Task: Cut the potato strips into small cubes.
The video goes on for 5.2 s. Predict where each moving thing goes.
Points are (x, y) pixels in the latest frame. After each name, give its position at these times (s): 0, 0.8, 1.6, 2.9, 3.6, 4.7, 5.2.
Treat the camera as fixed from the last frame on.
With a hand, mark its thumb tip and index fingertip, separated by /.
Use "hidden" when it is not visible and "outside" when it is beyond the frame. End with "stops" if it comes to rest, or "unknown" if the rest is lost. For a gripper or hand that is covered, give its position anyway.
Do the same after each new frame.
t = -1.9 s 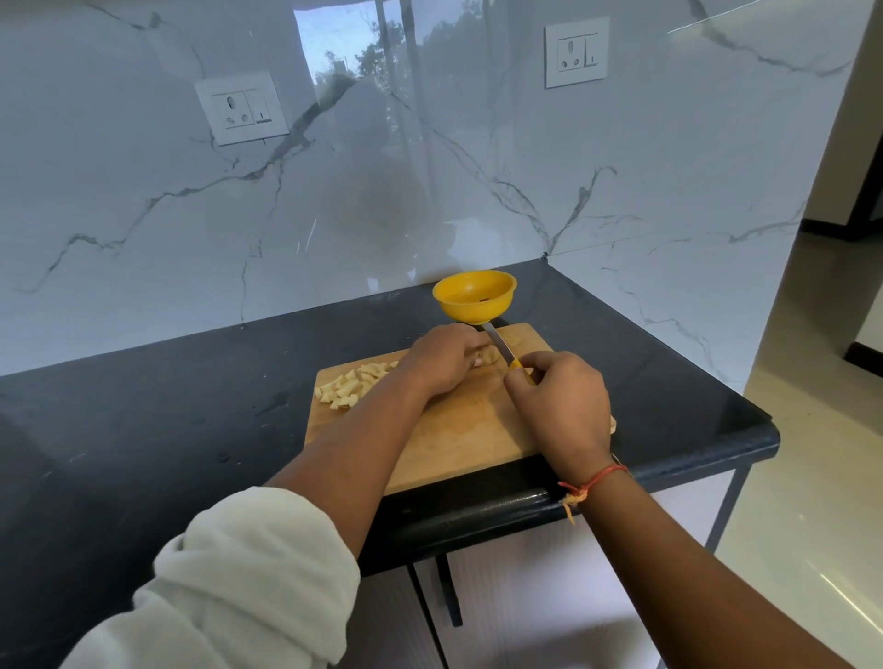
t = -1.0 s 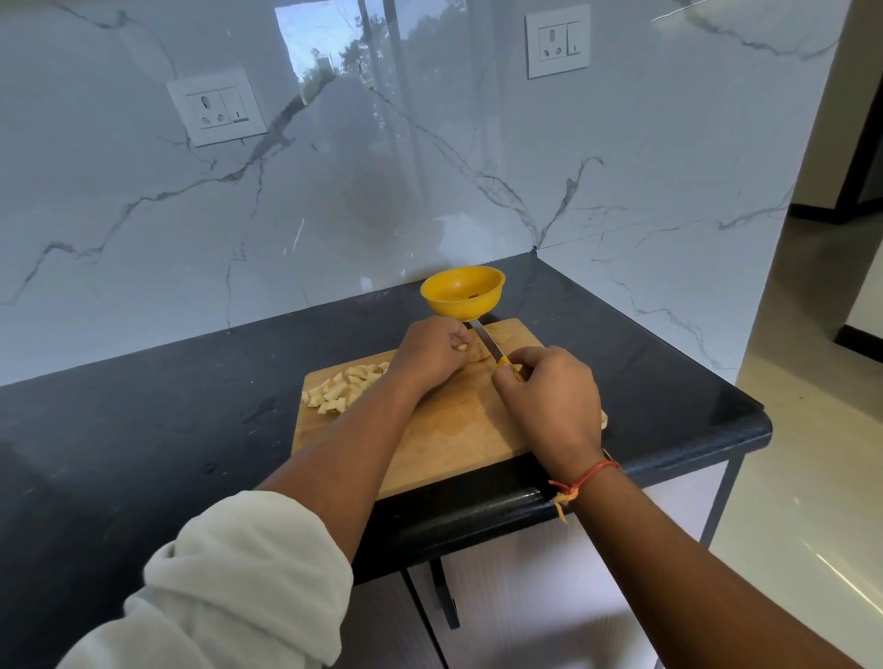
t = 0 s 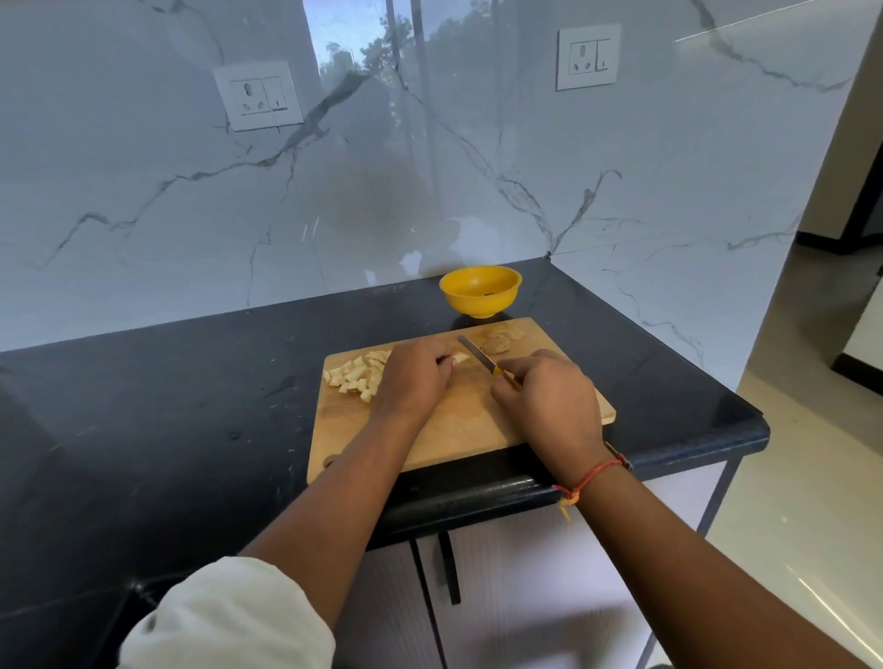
small knife with yellow handle: (493, 367) (480, 370) (484, 374) (467, 370) (477, 376) (491, 374) (498, 361)
left hand: (452, 355)/(456, 354) (452, 358)/(456, 366) (452, 358)/(453, 369) (444, 361)/(450, 374) (445, 359)/(451, 366) (441, 355)/(448, 361) (453, 360)/(454, 349)
right hand: (496, 369)/(493, 358) (480, 365)/(487, 375) (489, 374)/(489, 373) (467, 365)/(474, 370) (482, 378)/(486, 383) (500, 382)/(503, 386) (504, 363)/(503, 357)

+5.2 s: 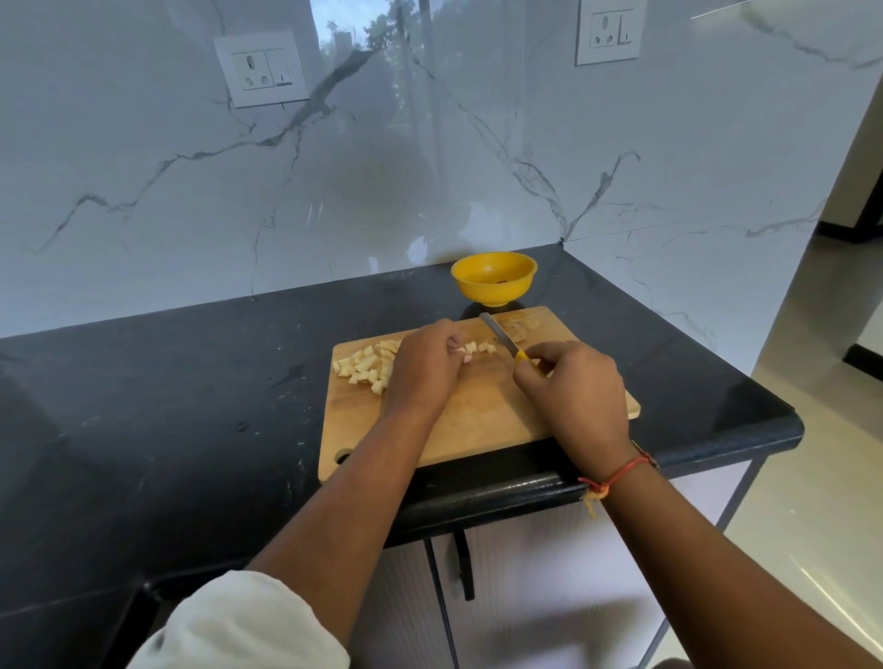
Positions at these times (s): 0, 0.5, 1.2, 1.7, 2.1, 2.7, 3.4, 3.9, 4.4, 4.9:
small knife with yellow handle: (516, 352) (531, 346) (546, 335) (544, 336) (543, 336) (526, 343) (505, 361) (513, 369) (502, 363) (502, 369)
pale potato strip: hidden hidden (516, 336) (505, 325) (497, 331) (482, 347) (477, 349) stops
left hand: (468, 350)/(468, 339) (458, 355)/(468, 371) (515, 337)/(504, 336) (523, 336)/(508, 332) (500, 321)/(501, 320) (476, 347)/(481, 344) (471, 349)/(478, 358) (474, 348)/(475, 357) (467, 349)/(477, 358) (470, 348)/(478, 348)
right hand: (523, 354)/(522, 348) (534, 349)/(533, 346) (553, 340)/(548, 344) (551, 337)/(548, 333) (548, 338)/(550, 330) (531, 346)/(531, 327) (503, 359)/(503, 356) (521, 364)/(520, 372) (503, 361)/(504, 357) (509, 364)/(508, 373)

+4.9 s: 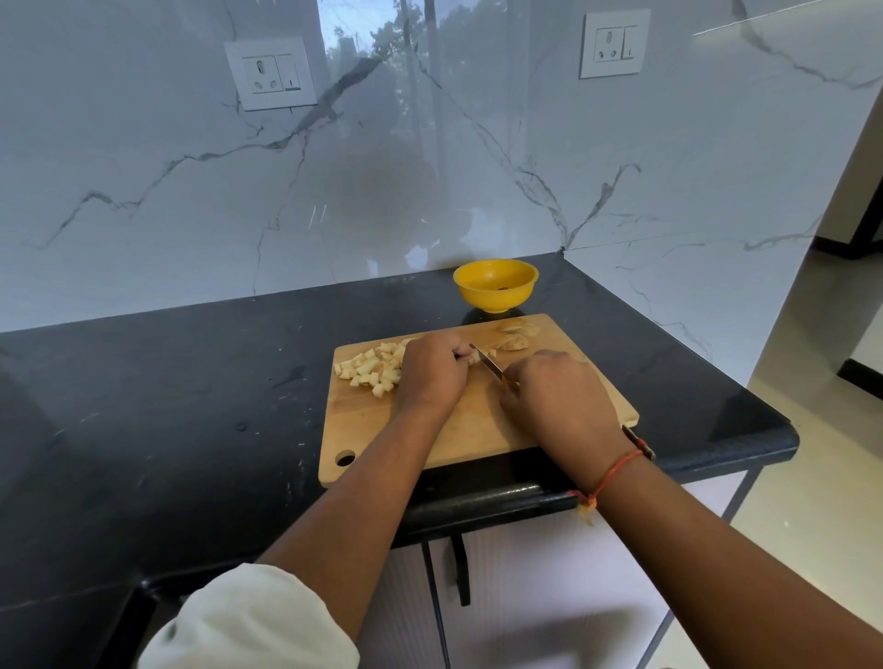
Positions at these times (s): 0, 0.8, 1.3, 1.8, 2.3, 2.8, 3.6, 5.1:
small knife with yellow handle: (502, 375) (492, 371) (502, 382) (518, 345) (533, 349) (542, 346) (544, 344) (510, 368)
pale potato strip: hidden hidden hidden hidden hidden hidden (503, 325) (481, 356)
left hand: (471, 354)/(478, 354) (467, 355)/(476, 355) (462, 351)/(467, 353) (451, 349)/(461, 343) (489, 363)/(503, 368) (474, 341)/(476, 350) (500, 321)/(503, 327) (477, 352)/(477, 364)
right hand: (509, 370)/(509, 379) (497, 364)/(498, 368) (511, 375)/(507, 381) (524, 352)/(519, 340) (539, 356)/(537, 344) (548, 353)/(545, 342) (550, 349)/(546, 343) (522, 372)/(516, 374)

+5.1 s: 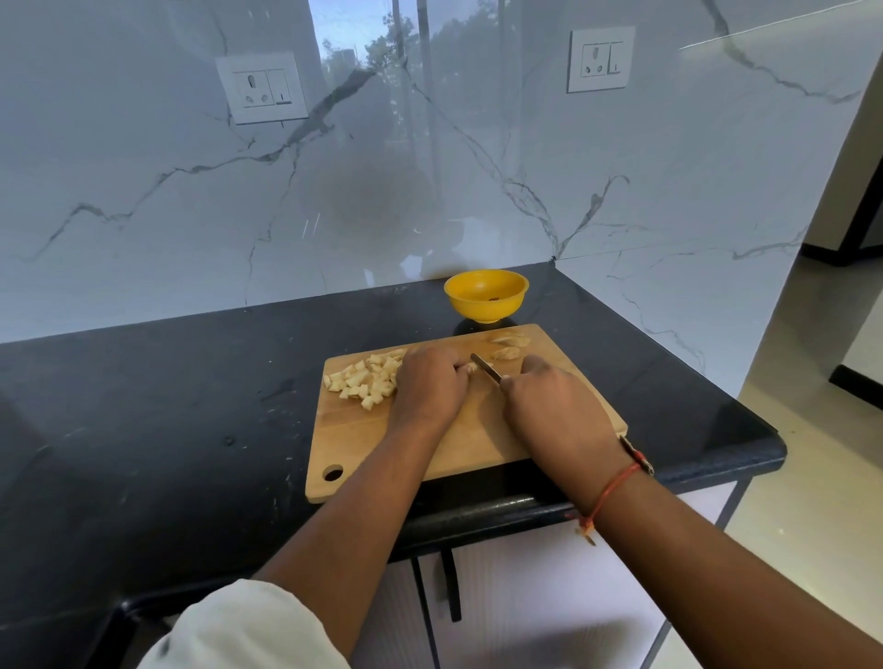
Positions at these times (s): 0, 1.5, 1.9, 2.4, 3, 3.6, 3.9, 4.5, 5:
small knife with yellow handle: (499, 379) (491, 382) (482, 385) (497, 382) (520, 358) (529, 355) stops
left hand: (467, 363)/(467, 375) (455, 361)/(458, 354) (455, 362)/(456, 355) (442, 355)/(449, 352) (492, 371)/(504, 366) (442, 352)/(454, 368) (503, 349)/(501, 349) (502, 353)/(502, 352) (495, 351)/(498, 350)
right hand: (510, 384)/(505, 386) (505, 388)/(494, 389) (486, 379)/(483, 386) (507, 384)/(497, 381) (525, 364)/(527, 349) (537, 362)/(538, 347) stops

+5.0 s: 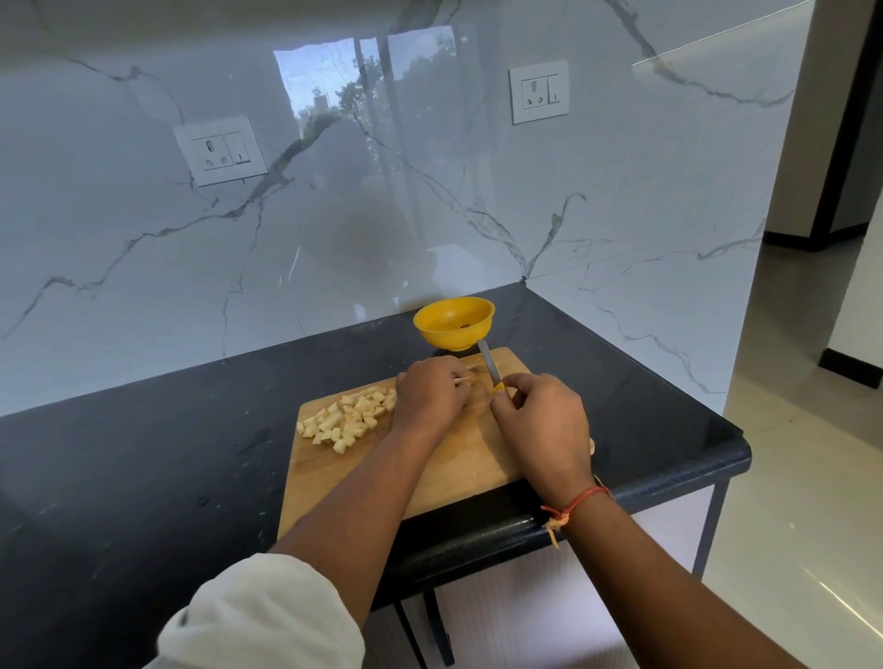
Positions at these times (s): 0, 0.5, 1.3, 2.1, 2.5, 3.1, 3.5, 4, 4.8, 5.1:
small knife with yellow handle: (497, 381) (497, 382) (478, 411) (468, 410) (487, 418) (460, 415) (484, 424) (467, 424) (469, 426) (468, 389)
pale potato strip: (461, 379) (453, 376) (450, 399) (446, 403) (446, 402) (442, 404) (442, 405) (439, 405) (434, 401) hidden
left hand: (465, 379)/(468, 378) (454, 377)/(453, 377) (442, 398)/(447, 413) (443, 399)/(449, 412) (440, 399)/(441, 421) (437, 398)/(441, 412) (438, 398)/(438, 415) (432, 397)/(437, 408) (421, 394)/(426, 405) (427, 395)/(438, 403)
right hand: (502, 385)/(503, 373) (502, 385)/(502, 372) (492, 418)/(482, 410) (476, 408)/(471, 412) (515, 460)/(506, 448) (471, 418)/(463, 419) (502, 456)/(497, 449) (470, 423)/(466, 429) (481, 427)/(471, 429) (476, 400)/(473, 392)

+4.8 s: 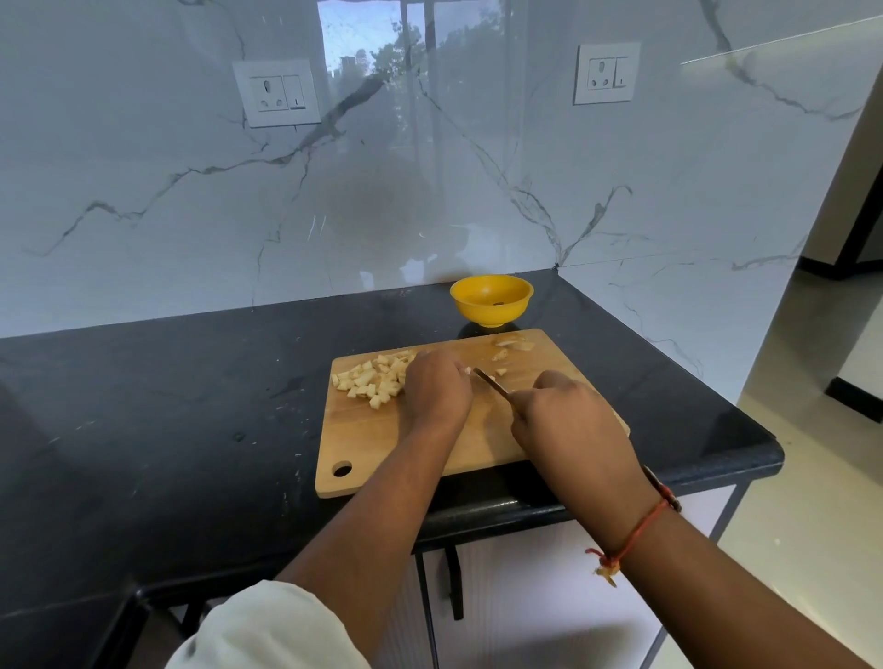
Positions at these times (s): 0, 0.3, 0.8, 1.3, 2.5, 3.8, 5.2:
small knife with yellow handle: (508, 397) (511, 362) (530, 360) (533, 360) (499, 380) (499, 370) (509, 374)
pale potato strip: (499, 355) (499, 355) (499, 355) (500, 356) (473, 367) stops
left hand: (458, 362)/(461, 374) (463, 364)/(473, 373) (481, 378)/(497, 384) (501, 351)/(495, 355) (466, 356)/(479, 366) (468, 359)/(471, 380) (462, 351)/(472, 360)
right hand: (521, 400)/(509, 400) (518, 372)/(515, 365) (541, 364)/(542, 353) (544, 364)/(544, 356) (497, 376)/(496, 385) (502, 371)/(499, 364) (514, 375)/(504, 373)

